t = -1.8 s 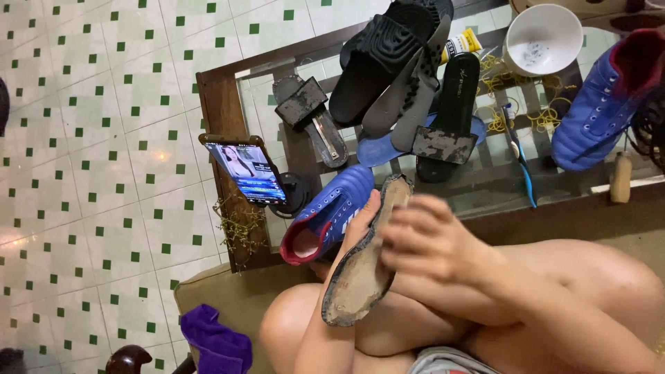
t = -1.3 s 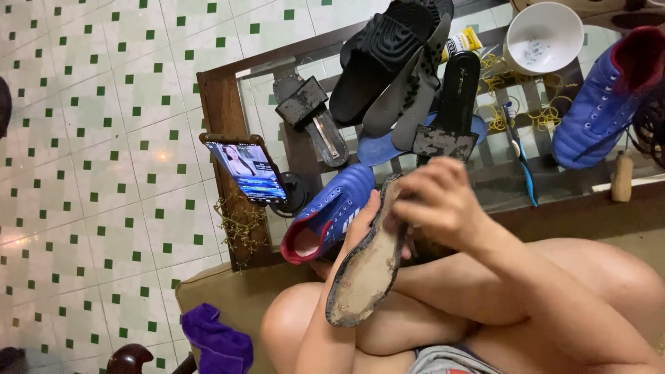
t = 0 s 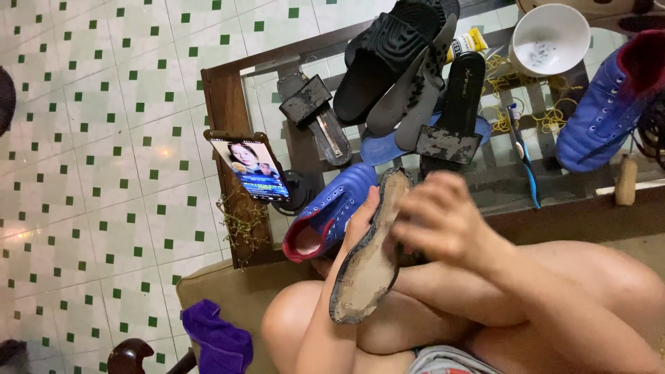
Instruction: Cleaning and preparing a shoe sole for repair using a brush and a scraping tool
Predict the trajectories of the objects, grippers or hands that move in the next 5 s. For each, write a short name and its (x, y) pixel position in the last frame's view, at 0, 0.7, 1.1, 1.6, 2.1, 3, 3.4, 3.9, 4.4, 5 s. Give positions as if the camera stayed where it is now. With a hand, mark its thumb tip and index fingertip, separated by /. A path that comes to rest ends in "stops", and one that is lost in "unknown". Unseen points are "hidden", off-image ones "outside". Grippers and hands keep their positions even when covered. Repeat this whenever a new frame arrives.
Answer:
black shoe sole with tan underside: (371, 249) (364, 247) (341, 236) (352, 236) (359, 239) (362, 240) (366, 240) (351, 236) (368, 242) (369, 242)
left hand: (390, 183)/(402, 183) (332, 226)/(293, 187) (312, 224)/(273, 187) (324, 227)/(289, 181) (321, 220)/(296, 179) (336, 222)/(297, 181) (337, 221)/(301, 182) (322, 220)/(282, 182) (334, 218)/(308, 180) (333, 215)/(315, 179)
right hand: (391, 226)/(396, 230) (440, 179)/(429, 193) (442, 177)/(432, 193) (443, 174)/(434, 190) (443, 178)/(433, 191) (438, 181)/(434, 191) (435, 180)/(433, 191) (435, 180)/(434, 191) (435, 180)/(434, 189) (432, 181)/(430, 193)

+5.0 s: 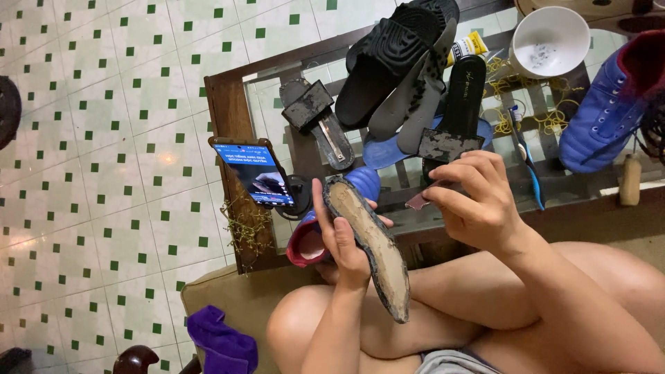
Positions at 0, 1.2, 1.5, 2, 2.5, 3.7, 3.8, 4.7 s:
black shoe sole with tan underside: (370, 245) (366, 251) (381, 253) (373, 260) (372, 258) (373, 249) (376, 251) (375, 245)
small reddish sandpaper piece: (418, 201) (415, 222) (417, 221) hidden hidden hidden hidden hidden
left hand: (334, 219)/(316, 183) (349, 238)/(307, 192) (362, 230)/(339, 186) (372, 222)/(387, 201) (374, 201)/(400, 208) (380, 196)/(405, 193) (373, 181)/(399, 203) (371, 184)/(401, 183)
right hand: (431, 184)/(429, 196) (438, 205)/(420, 219) (438, 205)/(422, 216) (398, 241)/(395, 238) (385, 232)/(398, 222) (387, 248)/(389, 246) (398, 210)/(403, 205) (393, 222)/(400, 222)

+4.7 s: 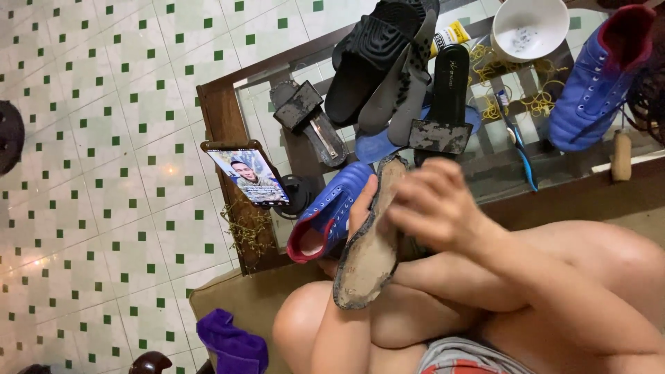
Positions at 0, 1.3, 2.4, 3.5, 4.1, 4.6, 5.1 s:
black shoe sole with tan underside: (372, 237) (365, 240) (365, 239) (367, 241) (363, 240) (369, 236) (381, 224)
left hand: (365, 178)/(394, 175) (360, 170)/(388, 189) (369, 187)/(393, 183) (369, 185)/(394, 196) (353, 175)/(383, 196) (359, 176)/(387, 192) (378, 189)/(381, 173)
right hand: (384, 212)/(391, 212) (371, 257)/(375, 258) (375, 247)/(381, 238) (386, 209)/(393, 210) (381, 260)/(381, 247) (390, 194)/(389, 194) (390, 183)/(390, 187)

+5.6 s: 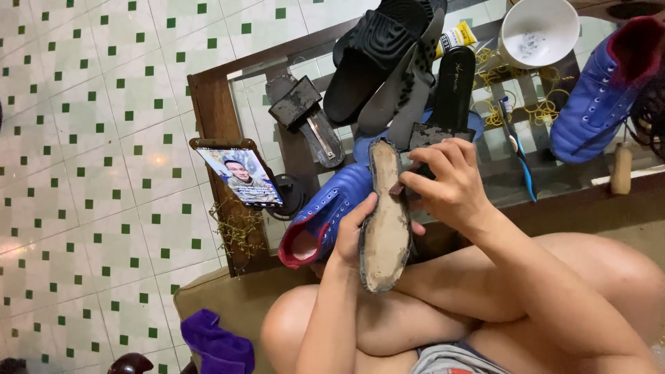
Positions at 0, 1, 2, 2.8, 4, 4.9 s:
black shoe sole with tan underside: (387, 216) (383, 216) (382, 219) (373, 220) (379, 224) (401, 228)
small reddish sandpaper piece: (398, 188) (395, 208) hidden (398, 205) (398, 161) (414, 184)
blue and white toothbrush: (519, 149) (519, 149) (519, 149) (519, 149) (519, 149) (499, 132)
left hand: (372, 197)/(402, 192) (375, 194)/(396, 204) (380, 198)/(394, 195) (367, 194)/(385, 177) (358, 188)/(378, 197) (362, 188)/(413, 203)
right hand: (403, 171)/(402, 178) (377, 252)/(375, 249) (391, 219)/(388, 210) (407, 191)/(405, 198) (402, 166)/(406, 160) (514, 154)/(508, 138)

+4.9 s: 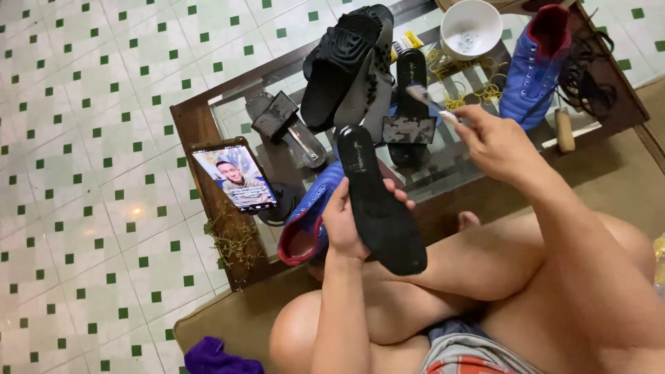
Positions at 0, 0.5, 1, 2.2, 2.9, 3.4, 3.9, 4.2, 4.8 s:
black shoe sole with tan underside: (377, 203) (365, 205) (363, 197) (360, 208) (357, 211) (357, 214) (360, 210) stops
blue and white toothbrush: (445, 113) (486, 60) (482, 48) (401, 182) (403, 159) (402, 168) (401, 146) (398, 150) (400, 161)
left hand: (339, 174)/(384, 179) (330, 172)/(373, 180) (335, 172)/(368, 165) (327, 174)/(368, 181) (332, 180)/(373, 186) (330, 181)/(371, 188) (333, 179)/(374, 186) (337, 180)/(375, 184) (331, 181)/(368, 180)
right hand: (458, 127)/(452, 116) (495, 78)/(504, 74) (483, 50)/(496, 48) (417, 184)/(422, 189) (425, 161)/(424, 169) (424, 168)/(419, 175) (418, 150)/(418, 160) (411, 157)/(412, 160) (413, 166)/(411, 168)

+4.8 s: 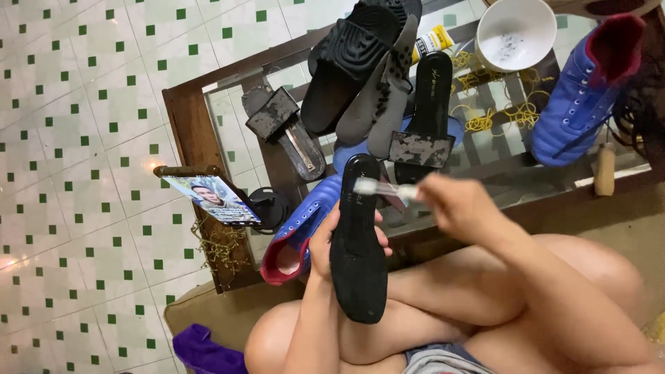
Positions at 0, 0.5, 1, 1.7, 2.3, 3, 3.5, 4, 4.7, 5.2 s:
blue and white toothbrush: (409, 192) (409, 193) (403, 211) (405, 193) (401, 210) (403, 200) (425, 163) (399, 218) (423, 173) (477, 119)
left hand: (329, 207)/(372, 209) (333, 210)/(351, 193) (330, 209)/(355, 190) (336, 212)/(356, 193) (334, 210)/(353, 190) (334, 213)/(358, 185) (335, 209)/(363, 188) (329, 212)/(351, 196) (324, 210)/(354, 198) (322, 202)/(362, 198)
right hand: (425, 196)/(423, 198) (425, 192)/(422, 194) (419, 205)/(415, 208) (421, 193)/(416, 196) (410, 207)/(412, 204) (426, 193)/(419, 191) (447, 159)/(444, 160) (419, 196)/(415, 212) (436, 176)/(436, 178) (480, 127)/(493, 127)

